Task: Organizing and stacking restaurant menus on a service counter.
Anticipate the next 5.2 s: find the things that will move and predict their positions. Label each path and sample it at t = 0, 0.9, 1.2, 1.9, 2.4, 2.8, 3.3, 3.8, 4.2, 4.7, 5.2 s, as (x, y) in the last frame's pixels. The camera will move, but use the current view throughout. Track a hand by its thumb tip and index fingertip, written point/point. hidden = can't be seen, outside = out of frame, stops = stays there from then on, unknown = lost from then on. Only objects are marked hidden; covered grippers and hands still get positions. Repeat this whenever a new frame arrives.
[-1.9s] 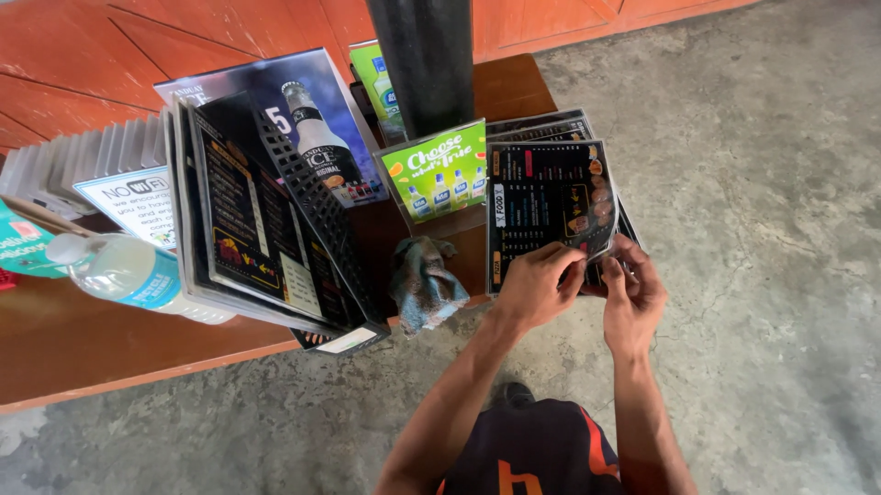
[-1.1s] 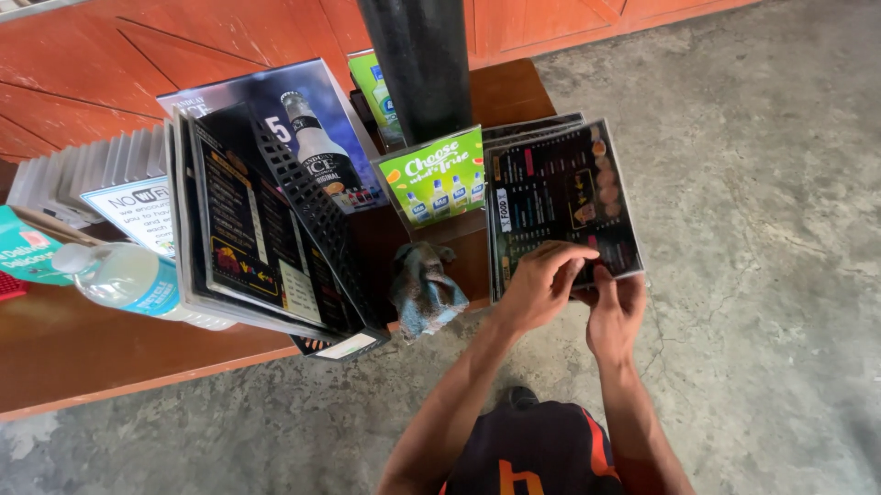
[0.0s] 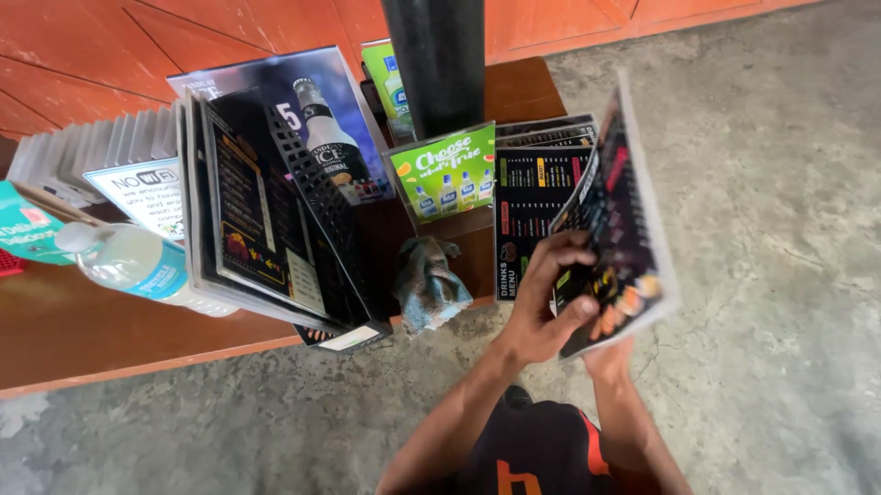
black laminated menu: (613, 227) (389, 183) (317, 185) (228, 181) (196, 188) (207, 180) (221, 173) (232, 178) (237, 203) (258, 212) (258, 212)
left hand: (593, 302)/(589, 257) (323, 365)/(277, 230) (260, 373)/(215, 245) (303, 269)/(154, 231) (228, 290)/(182, 295) (219, 296)/(178, 315) (229, 293)/(171, 262) (289, 322)/(186, 275) (277, 318)/(201, 276) (278, 318)/(183, 290) (318, 387)/(308, 358)
right hand: (596, 298)/(606, 265) (363, 318)/(337, 224) (306, 328)/(278, 228) (272, 254)/(230, 194) (250, 251)/(221, 207) (215, 297)/(194, 224) (237, 270)/(232, 239) (257, 276)/(257, 259) (240, 323)/(246, 251) (253, 325)/(261, 246) (374, 288)/(382, 228)

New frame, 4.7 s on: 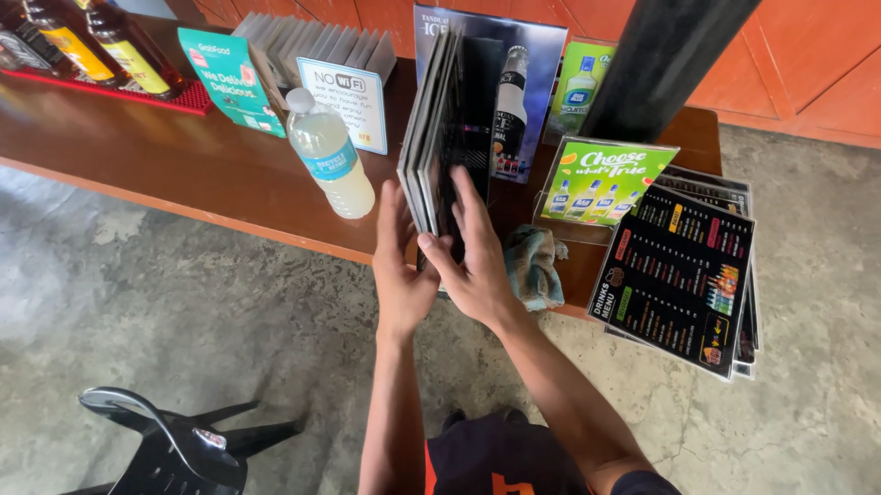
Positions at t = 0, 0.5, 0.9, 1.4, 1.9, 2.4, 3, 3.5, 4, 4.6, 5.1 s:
black laminated menu: (672, 279) (672, 279) (672, 279) (672, 279) (681, 271) (706, 247) (703, 276) (741, 350) (735, 321) (698, 267) (641, 226)
left hand: (441, 242)/(387, 183) (500, 312)/(508, 282) (665, 332)/(684, 262) (676, 374)/(688, 287) (675, 357)/(683, 316) (693, 313)/(705, 293) (685, 298)/(692, 258) (733, 353)/(748, 283) (734, 361)/(733, 274) (698, 341)/(713, 268) (622, 342)/(638, 255)
right hand: (427, 238)/(465, 173) (558, 252)/(595, 201) (676, 302)/(711, 273) (730, 343)/(731, 322) (768, 365)/(756, 347) (738, 351)/(754, 318) (687, 362)/(698, 332) (728, 377)/(710, 320) (706, 372)/(710, 331) (701, 342)/(718, 279) (611, 341)/(636, 270)

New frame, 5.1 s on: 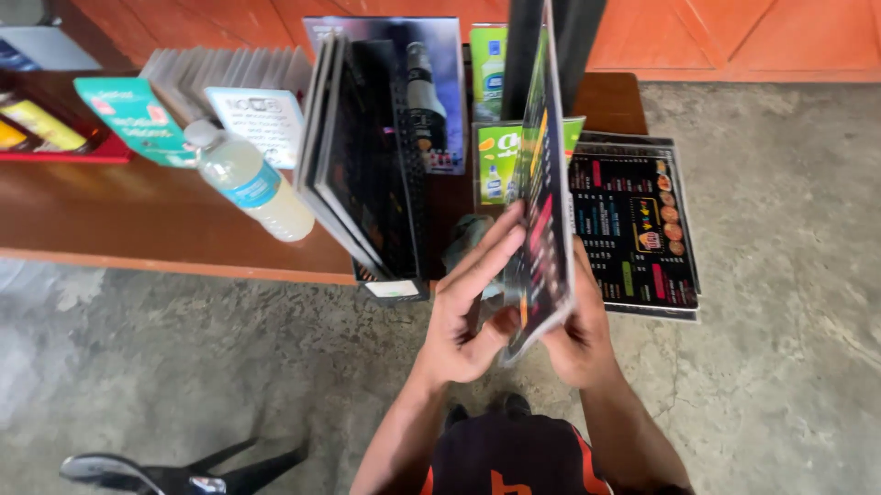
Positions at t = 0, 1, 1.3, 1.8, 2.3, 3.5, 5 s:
black laminated menu: (544, 199) (394, 133) (376, 131) (354, 134) (348, 133) (365, 149) (365, 149)
left hand: (521, 315)/(518, 228) (403, 285)/(373, 233) (388, 267)/(369, 231) (372, 252)/(357, 230) (365, 250)/(351, 229) (410, 289)/(383, 290) (614, 296)/(617, 275)
right hand: (522, 315)/(534, 243) (388, 240)/(390, 181) (378, 247)/(383, 172) (361, 249)/(368, 173) (353, 231)/(357, 174) (440, 250)/(457, 194) (644, 287)/(667, 266)

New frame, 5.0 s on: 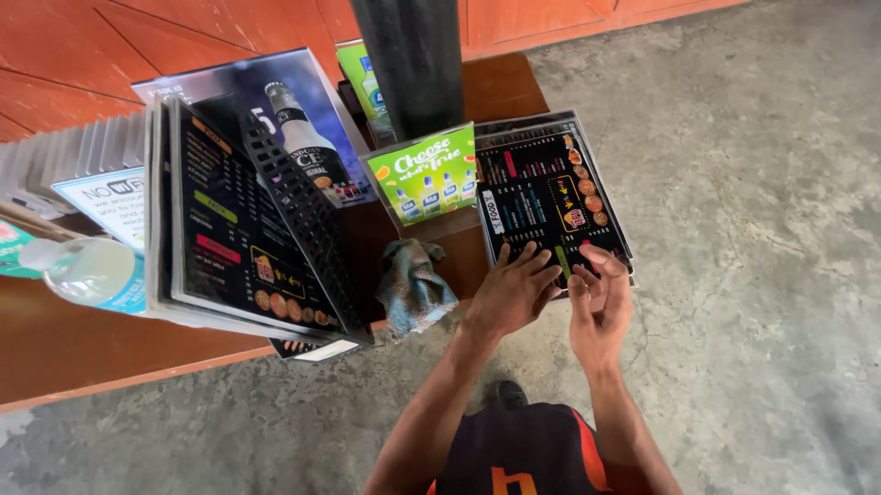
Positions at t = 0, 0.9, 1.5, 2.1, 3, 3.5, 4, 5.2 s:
black laminated menu: (551, 206) (551, 210) (571, 195) (594, 208) (570, 237) (492, 277) (428, 225) (244, 198)
left hand: (553, 290)/(551, 267) (541, 304)/(549, 275) (548, 275)/(566, 255) (540, 272)/(522, 212) (543, 373)/(525, 257) (465, 422)/(411, 320) outside/(279, 382) (281, 347)/(247, 319)
right hand: (575, 279)/(590, 254) (579, 277)/(581, 265) (613, 276)/(606, 251) (556, 331)/(573, 279) (541, 334)/(545, 296) (477, 327)/(473, 279) (362, 345)/(336, 278) (261, 288)/(246, 234)

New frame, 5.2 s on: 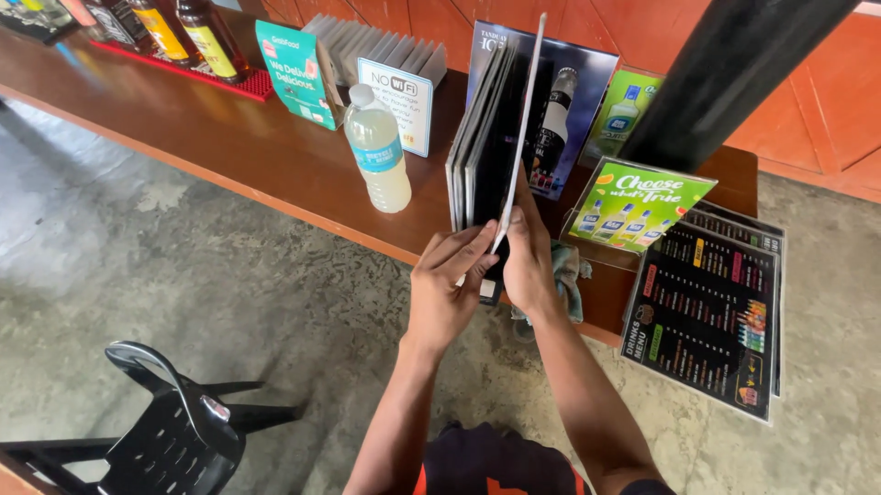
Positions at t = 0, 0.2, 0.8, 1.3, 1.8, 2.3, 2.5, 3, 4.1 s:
black laminated menu: (519, 138) (506, 149) (496, 150) (505, 158) stops
black laminated menu: (702, 313) (702, 313) (702, 313) (702, 313) (702, 313) (702, 313) (702, 313) (702, 313) (731, 314)
left hand: (495, 260)/(497, 223) (486, 257)/(486, 228) (480, 253)/(439, 205) (478, 255)/(446, 207) (527, 292)/(517, 268) (608, 321)/(616, 287) (642, 342)/(668, 324) (700, 407)/(729, 364) (696, 369)/(719, 359)
right hand: (518, 207)/(520, 163) (507, 215)/(511, 169) (493, 220)/(502, 177) (480, 234)/(498, 186) (537, 268)/(555, 218) (620, 297)/(641, 253) (662, 318)/(684, 281) (730, 375)/(754, 350) (743, 389)/(763, 375)

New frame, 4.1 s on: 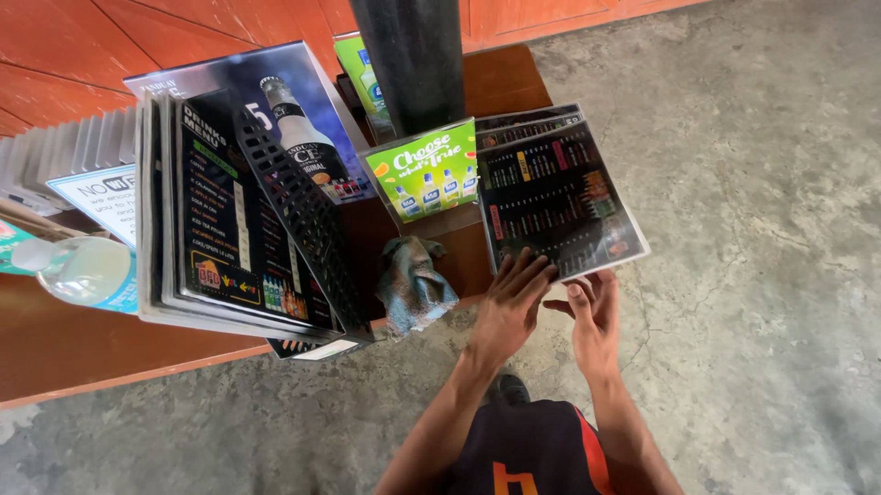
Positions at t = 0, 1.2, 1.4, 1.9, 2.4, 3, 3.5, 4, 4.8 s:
black laminated menu: (562, 203) (553, 239) (620, 232) (599, 233) (435, 257) (369, 248) (274, 194) (282, 196) (262, 215)
left hand: (542, 288)/(551, 269) (538, 347)/(524, 236) (571, 381)/(537, 252) (551, 438)/(523, 282) (457, 455)/(383, 344) (314, 438)/(283, 404) (295, 371)/(241, 319) (307, 353)/(264, 308) (295, 341)/(247, 319)
right hand: (577, 287)/(585, 263) (569, 298)/(560, 256) (564, 322)/(564, 274) (555, 313)/(548, 271) (435, 380)/(407, 303) (358, 350)/(325, 309) (291, 334)/(260, 276) (285, 339)/(263, 273) (291, 343)/(279, 275)

